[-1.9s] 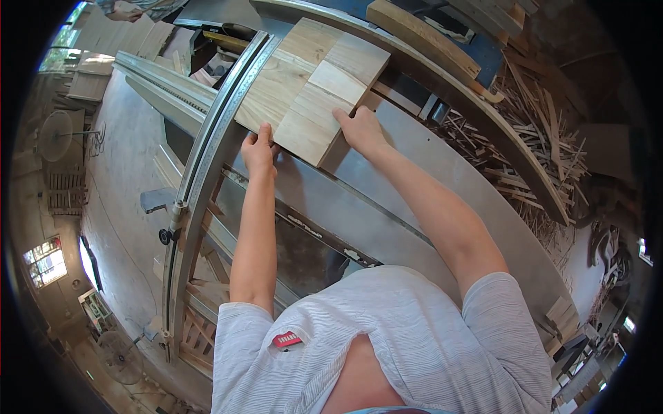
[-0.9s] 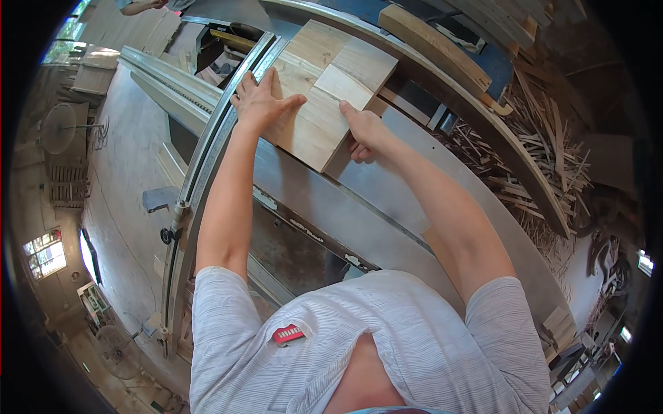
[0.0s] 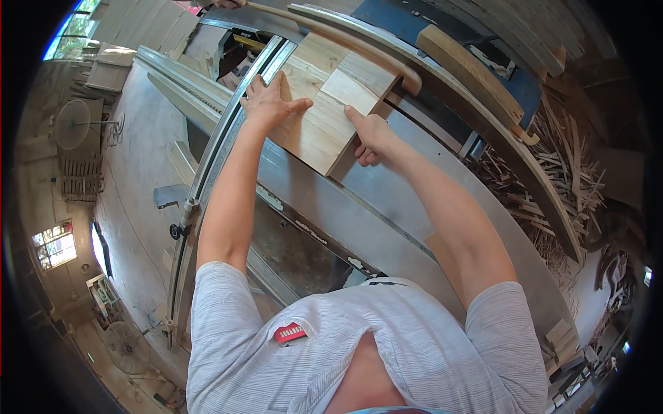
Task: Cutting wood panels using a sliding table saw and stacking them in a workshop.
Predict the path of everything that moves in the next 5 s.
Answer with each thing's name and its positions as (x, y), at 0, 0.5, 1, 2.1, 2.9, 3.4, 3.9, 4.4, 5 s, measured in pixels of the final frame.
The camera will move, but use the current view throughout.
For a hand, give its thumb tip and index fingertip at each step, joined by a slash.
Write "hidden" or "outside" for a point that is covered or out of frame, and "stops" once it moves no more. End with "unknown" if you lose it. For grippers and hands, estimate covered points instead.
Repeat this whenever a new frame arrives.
stack of light wood panels: (291, 75) (270, 66) (235, 56) (223, 65) (289, 93) (322, 119) (333, 107) (342, 92) (340, 96)
stack of light wood panels: (343, 114) (303, 92) (254, 75) (243, 83) (329, 129) (370, 153) (380, 142) (387, 123) (385, 129)
sliding saw table with crosscut fence: (383, 207) (343, 175) (300, 148) (300, 149) (382, 206) (418, 228) (415, 223) stops
right hand: (349, 108)/(358, 140) (305, 86)/(319, 117) (259, 65)/(272, 91) (247, 70)/(262, 92) (339, 117)/(350, 148) (374, 174)/(382, 181) (379, 169)/(393, 170) (388, 146)/(401, 149) (384, 145)/(391, 173)

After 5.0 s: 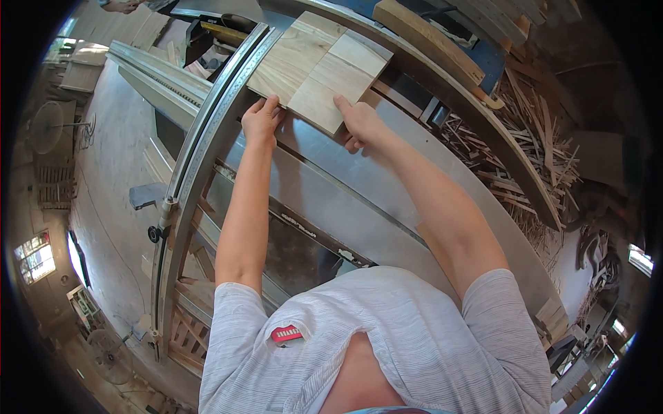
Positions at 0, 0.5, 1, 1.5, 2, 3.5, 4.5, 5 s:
stack of light wood panels: (294, 57) (292, 57) (293, 43) (270, 41) (260, 36) (188, 15) (204, 36) (238, 56)
stack of light wood panels: (339, 83) (338, 82) (330, 72) (308, 63) (295, 59) (214, 31) (241, 53) (276, 78)
sliding saw table with crosscut fence: (378, 197) (378, 197) (374, 188) (352, 180) (332, 171) (256, 125) (281, 147) (327, 172)
left hand: (275, 94)/(271, 97) (274, 84)/(247, 70) (293, 74)/(260, 45) (275, 67)/(243, 41) (264, 60)/(234, 37) (189, 34)/(163, 15) (212, 52)/(181, 31) (245, 74)/(214, 52)
right hand: (337, 97)/(348, 130) (336, 90)/(348, 124) (329, 80)/(344, 119) (305, 68)/(322, 107) (293, 62)/(309, 98) (215, 29)/(226, 59) (243, 52)/(255, 83) (276, 76)/(293, 107)

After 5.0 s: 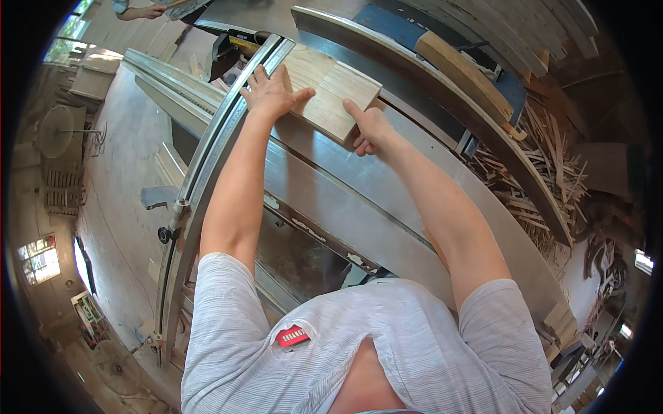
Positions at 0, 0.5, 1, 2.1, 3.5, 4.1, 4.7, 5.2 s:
stack of light wood panels: (306, 72) (346, 84) (356, 85) (375, 64) (371, 67) (364, 62) (329, 37) (284, 29)
stack of light wood panels: (345, 101) (382, 118) (399, 116) (413, 94) (411, 94) (406, 89) (366, 56) (312, 40)
sliding saw table with crosscut fence: (375, 197) (413, 220) (427, 211) (427, 211) (412, 211) (400, 208) (363, 176) (316, 143)
left hand: (313, 91)/(279, 63) (349, 103)/(315, 70) (344, 99)/(327, 105) (365, 81)/(357, 90) (373, 86)/(343, 58) (370, 82)/(340, 54) (330, 52)/(302, 32) (287, 39)/(265, 24)
right hand: (348, 100)/(357, 132) (387, 121)/(392, 157) (397, 140)/(403, 152) (412, 113)/(415, 124) (408, 107)/(407, 144) (405, 102)/(406, 140) (362, 66)/(367, 103) (309, 47)/(316, 79)

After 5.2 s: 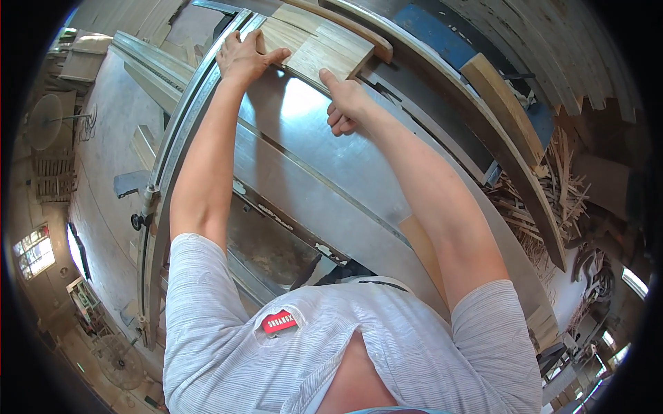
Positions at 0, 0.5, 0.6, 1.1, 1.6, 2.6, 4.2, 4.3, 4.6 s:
stack of light wood panels: (284, 36) (248, 21) (242, 20) (226, 58) (234, 116) (216, 197) (249, 232) (250, 231) (266, 227)
stack of light wood panels: (328, 60) (279, 36) (271, 35) (255, 71) (275, 125) (267, 222) (310, 237) (313, 238) (338, 263)
sliding saw table with crosscut fence: (326, 171) (283, 144) (276, 142) (500, 294) stops
left hand: (289, 52)/(256, 29) (251, 37)/(226, 19) (247, 36)/(222, 18) (237, 70)/(211, 51) (226, 115)/(225, 114) (201, 199)/(203, 189) (229, 219)/(246, 212) (231, 219)/(247, 212) (246, 211)/(262, 203)
right hand: (326, 72)/(334, 113) (280, 49)/(290, 89) (273, 48)/(283, 86) (265, 82)/(279, 121) (286, 140)/(319, 149) (277, 229)/(305, 213) (311, 242)/(326, 239) (313, 243)/(328, 239) (342, 264)/(342, 261)

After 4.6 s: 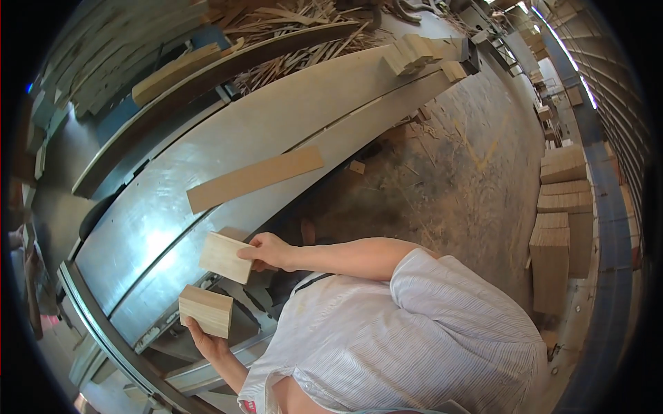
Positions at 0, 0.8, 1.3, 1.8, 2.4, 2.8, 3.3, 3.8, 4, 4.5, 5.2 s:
stack of light wood panels: (206, 310) (381, 156) (435, 68) (444, 32) (438, 33) (443, 34) (443, 41) stops
stack of light wood panels: (227, 257) (444, 138) (478, 79) (464, 38) (455, 36) stops
sliding saw table with crosscut fence: (249, 174) (249, 174) (249, 174) (249, 174) (249, 174) (249, 174) (249, 174) (249, 174) (249, 174) (276, 165) (283, 160)
left hand: (185, 320)/(191, 307) (372, 140)/(358, 143) (424, 52)/(418, 61) (439, 21)/(428, 26) (434, 23)/(421, 30) (439, 22)/(424, 31) (424, 22)/(418, 30) (415, 94)/(404, 97) (385, 152)/(373, 159) (277, 285)/(247, 304) (292, 292)/(271, 305)
right hand: (239, 254)/(247, 253) (449, 148)/(435, 152) (483, 88)/(472, 91) (466, 40)/(460, 49) (456, 38)/(449, 46) (456, 39)/(450, 49) (460, 44)/(450, 50) (445, 105)/(443, 110) (437, 109)/(435, 115) (409, 139)/(404, 141) (396, 152)/(389, 152)

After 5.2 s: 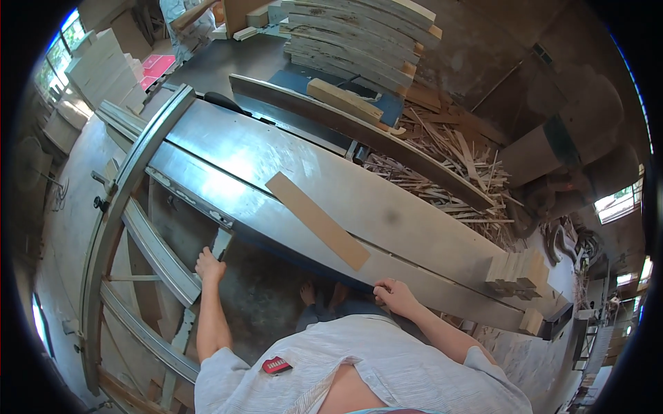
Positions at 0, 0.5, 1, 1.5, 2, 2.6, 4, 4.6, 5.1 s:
sliding saw table with crosscut fence: (326, 215) (343, 228) (363, 235) (374, 240) (386, 238) stops
left hand: (221, 264)/(205, 249) (261, 289)/(243, 275) (297, 305)/(277, 289) (315, 312)/(296, 301) (353, 221)/(345, 214) (352, 201)/(349, 200) (348, 206)/(346, 205) (348, 198)/(345, 197) (393, 110)/(385, 104)
right hand: (377, 291)/(376, 288) (385, 280)/(382, 278) (398, 264)/(394, 262) (398, 245)/(393, 245) (409, 232)/(404, 233) (418, 212)/(414, 214) (415, 197)/(410, 199) (447, 50)/(439, 60) (427, 5)/(426, 15)

